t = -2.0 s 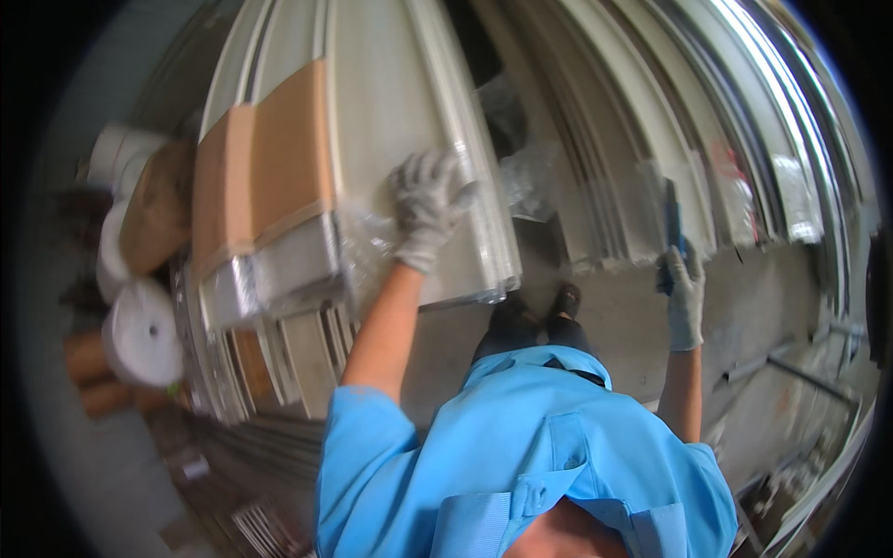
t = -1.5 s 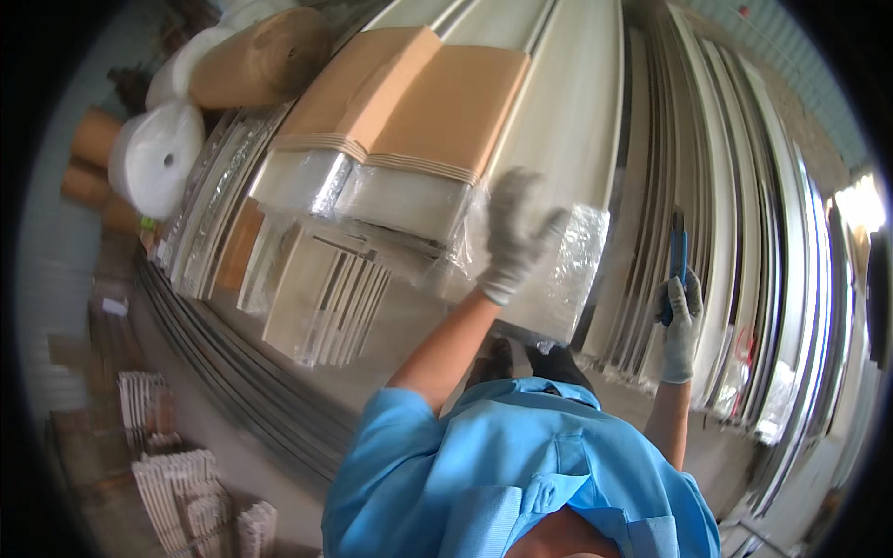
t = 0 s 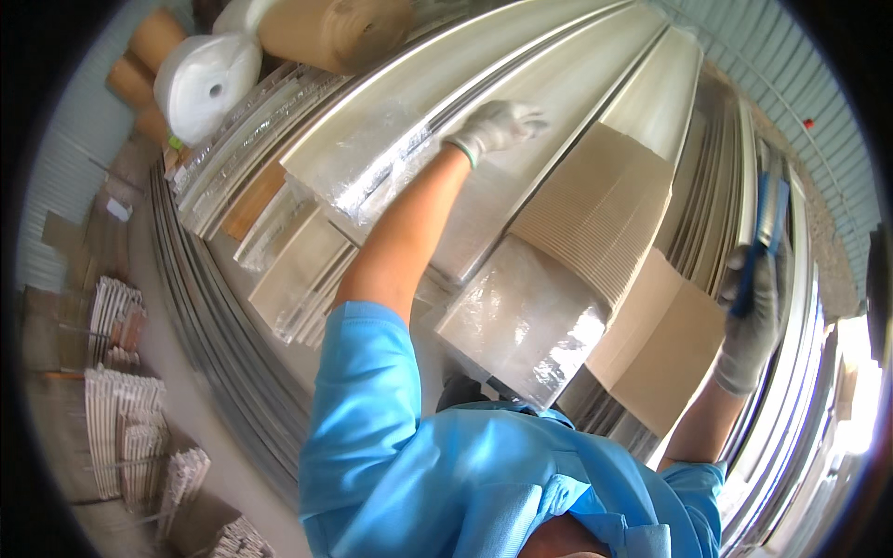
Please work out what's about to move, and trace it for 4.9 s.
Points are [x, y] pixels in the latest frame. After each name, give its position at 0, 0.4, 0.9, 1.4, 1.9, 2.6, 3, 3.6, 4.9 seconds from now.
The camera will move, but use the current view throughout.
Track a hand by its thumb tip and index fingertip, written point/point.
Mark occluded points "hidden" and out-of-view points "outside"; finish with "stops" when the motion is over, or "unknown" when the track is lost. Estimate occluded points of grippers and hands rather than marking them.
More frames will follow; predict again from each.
blue utility knife: [765, 223] [562, 209] [509, 182] [470, 215] [491, 202] [420, 289] [433, 312] [452, 355] [412, 181]
clear plastic wrap: [453, 230] [453, 230] [456, 214] [463, 221] [452, 223] [440, 206] [441, 199] [374, 174] [374, 174]
left hand: [549, 131]/[538, 112] [479, 191]/[485, 164] [468, 203]/[487, 179] [479, 199]/[494, 191] [480, 196]/[497, 192] [445, 218]/[468, 211] [421, 241]/[442, 225] [358, 275]/[367, 251] [346, 144]/[351, 155]
right hand: [766, 260]/[760, 226] [559, 252]/[577, 210] [507, 206]/[519, 189] [456, 243]/[475, 213] [477, 229]/[495, 207] [394, 316]/[420, 300] [404, 335]/[441, 323] [427, 377]/[431, 380] [391, 195]/[415, 191]

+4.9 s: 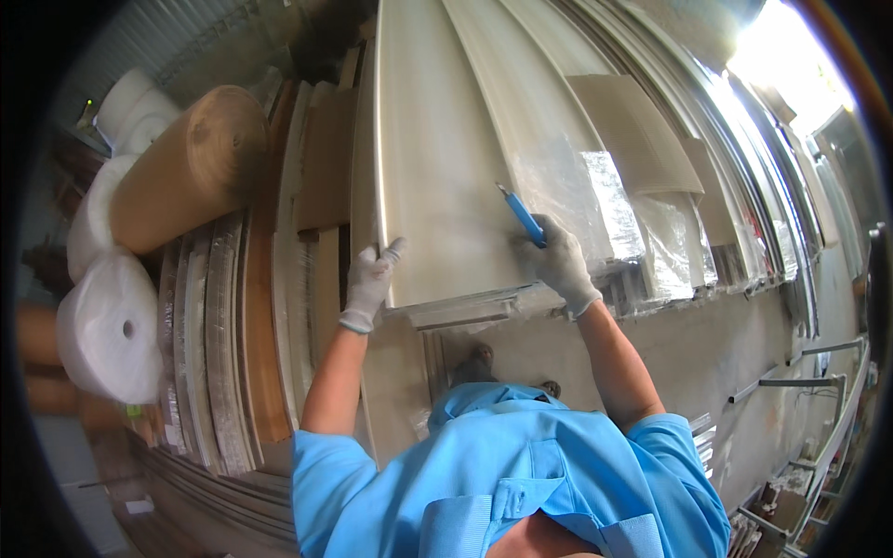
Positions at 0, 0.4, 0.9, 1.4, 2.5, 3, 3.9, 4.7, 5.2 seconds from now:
blue utility knife: [525, 218] [599, 307] [703, 410] [654, 433] [718, 380] [724, 437] [694, 326] [770, 509] outside
long cream and dark brown panel: [440, 146] [494, 216] [641, 365] [644, 341] [619, 306] [635, 330] [601, 255] [724, 358] [746, 441]
left hand: [402, 240]/[397, 250] [457, 344]/[450, 342] [618, 486]/[608, 461] [652, 461]/[670, 427] [612, 391]/[604, 359] [613, 367]/[613, 356] [597, 327]/[595, 315] [662, 298]/[675, 282] [726, 328]/[726, 306]
right hand: [522, 243]/[528, 226] [593, 330]/[597, 318] [712, 446]/[703, 410] [666, 475]/[668, 431] [699, 387]/[701, 382] [710, 445]/[712, 448] [676, 336]/[674, 338] [752, 510]/[755, 499] outside/[729, 553]

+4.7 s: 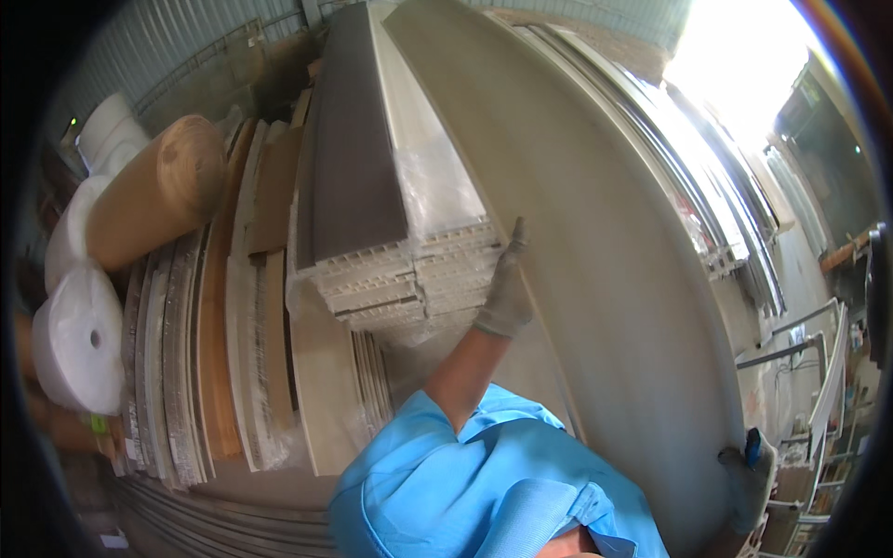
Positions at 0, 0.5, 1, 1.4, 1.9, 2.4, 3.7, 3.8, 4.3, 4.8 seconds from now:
blue utility knife: [752, 446] [711, 535] [763, 457] [742, 379] [777, 366] [812, 367] [848, 381] [847, 385] [840, 397] [837, 396]
long cream and dark brown panel: [600, 258] [687, 377] [680, 299] [743, 316] [782, 312] [810, 311] [850, 333] [849, 340] [846, 351] [841, 354]
left hand: [520, 220]/[549, 218] [626, 258]/[630, 247] [702, 255]/[705, 260] [742, 296]/[742, 306] [779, 310]/[781, 319] [806, 308]/[807, 306] [846, 327]/[844, 338] [845, 333]/[843, 345] [841, 345]/[838, 355] [836, 352]/[832, 356]
right hand: [726, 452]/[727, 441] [704, 531]/[719, 519] [751, 445]/[745, 450] [739, 372]/[727, 375] [775, 359]/[769, 358] [809, 359]/[804, 364] [847, 374]/[845, 382] [845, 379]/[843, 387] [839, 391]/[836, 399] [836, 389]/[834, 398]

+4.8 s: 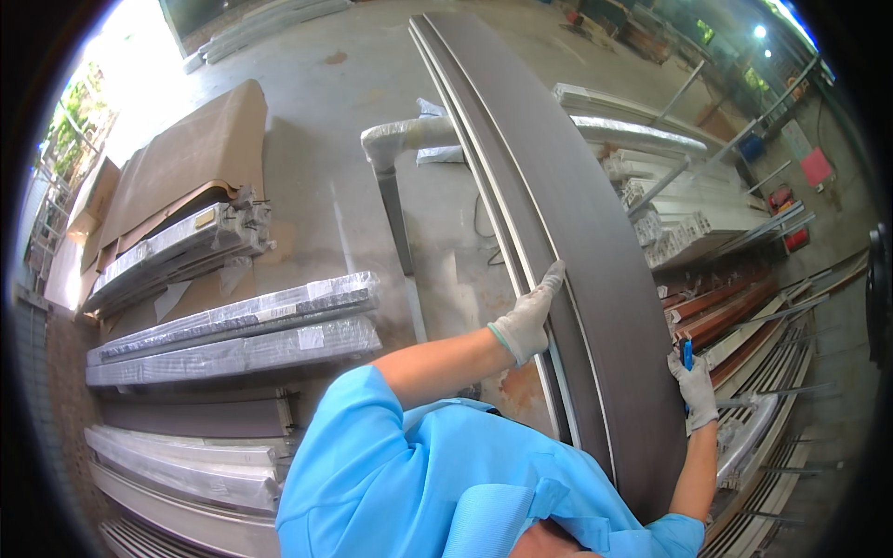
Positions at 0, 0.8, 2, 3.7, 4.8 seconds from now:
blue utility knife: [687, 354] [689, 362] [670, 381] hidden outside
long cream and dark brown panel: [593, 265] [608, 296] [533, 304] [591, 377] [591, 377]
long thin black strip: hidden hidden hidden [783, 416] [649, 529]
left hand: [569, 293]/[561, 284] [529, 289]/[511, 293] [547, 189]/[537, 191] [665, 201]/[668, 211] [683, 465]/[696, 466]
right hand: [672, 353]/[680, 356] [672, 360]/[675, 364] [656, 376]/[658, 384] [784, 488]/[783, 496] outside

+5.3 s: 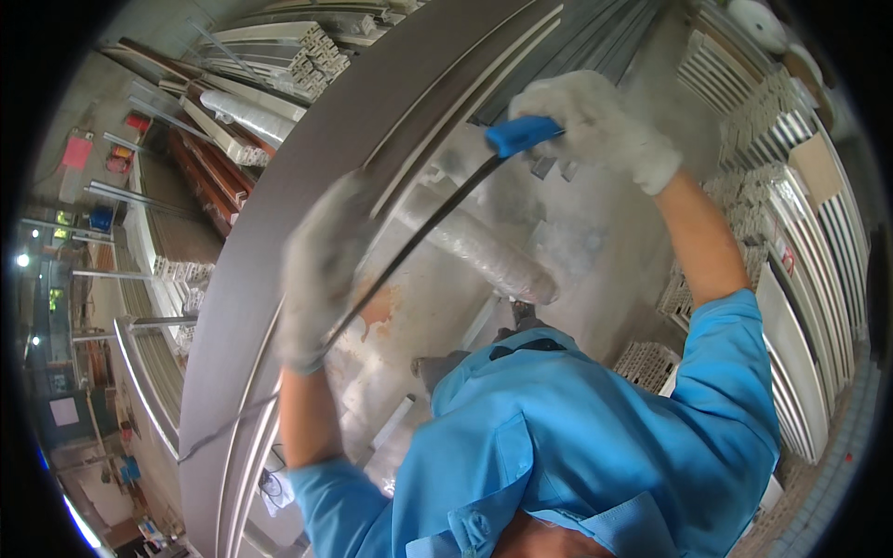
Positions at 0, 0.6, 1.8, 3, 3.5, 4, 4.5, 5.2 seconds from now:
blue utility knife: [523, 135] [629, 136] outside outside [552, 3] [551, 4] [557, 4] [538, 9]
long thin black strip: [384, 276] [372, 278] [455, 69] [500, 33] [402, 78] [444, 80] [424, 98] [444, 84]
left hand: [369, 224]/[365, 175] [489, 188]/[487, 175] [498, 35]/[492, 36] [533, 7]/[526, 1] [542, 3]/outside [431, 92]/[424, 82] [422, 107]/[413, 111] [443, 108]/[434, 107]
right hand: [530, 133]/[522, 120] [621, 166]/[613, 159] [537, 1]/[537, 0] outside [560, 4]/[559, 1] [554, 7]/outside [563, 6]/[563, 1] [545, 9]/[542, 7]

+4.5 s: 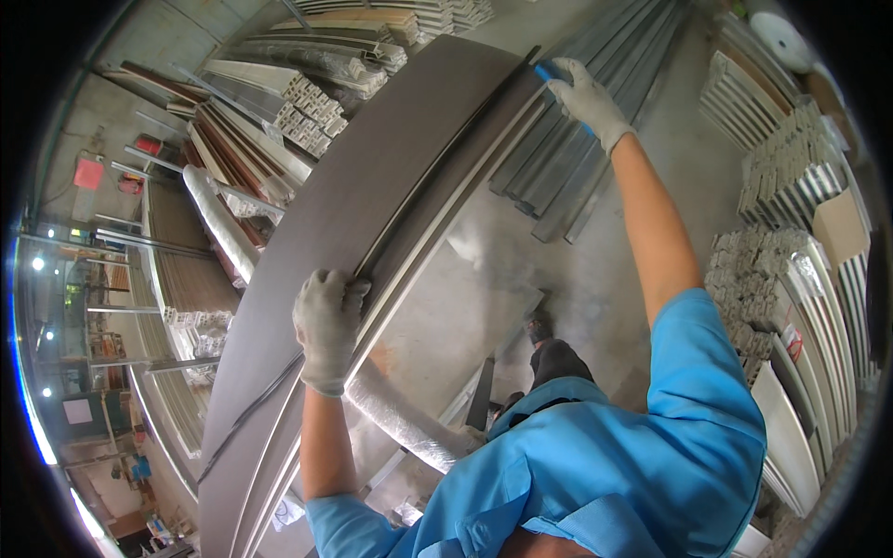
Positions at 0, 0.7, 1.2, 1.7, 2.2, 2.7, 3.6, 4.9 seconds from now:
blue utility knife: [547, 74] [519, 89] [482, 131] [546, 61] [453, 203] [462, 150] [423, 218] [289, 439]
long thin black strip: [363, 268] [383, 250] [383, 245] [384, 251] [318, 322] [271, 398] [274, 446] [271, 469]
left hand: [360, 283]/[352, 286] [383, 283]/[374, 280] [384, 284]/[377, 282] [385, 290]/[374, 291] [417, 251]/[418, 242] [318, 398]/[316, 399] [273, 472]/[270, 474] [244, 526]/[239, 523]
right hand: [555, 79]/[557, 66] [527, 91]/[525, 83] [487, 145]/[491, 115] [550, 63]/[554, 59] [445, 212]/[446, 184] [448, 163]/[455, 128] [421, 226]/[433, 197] [294, 449]/[287, 429]

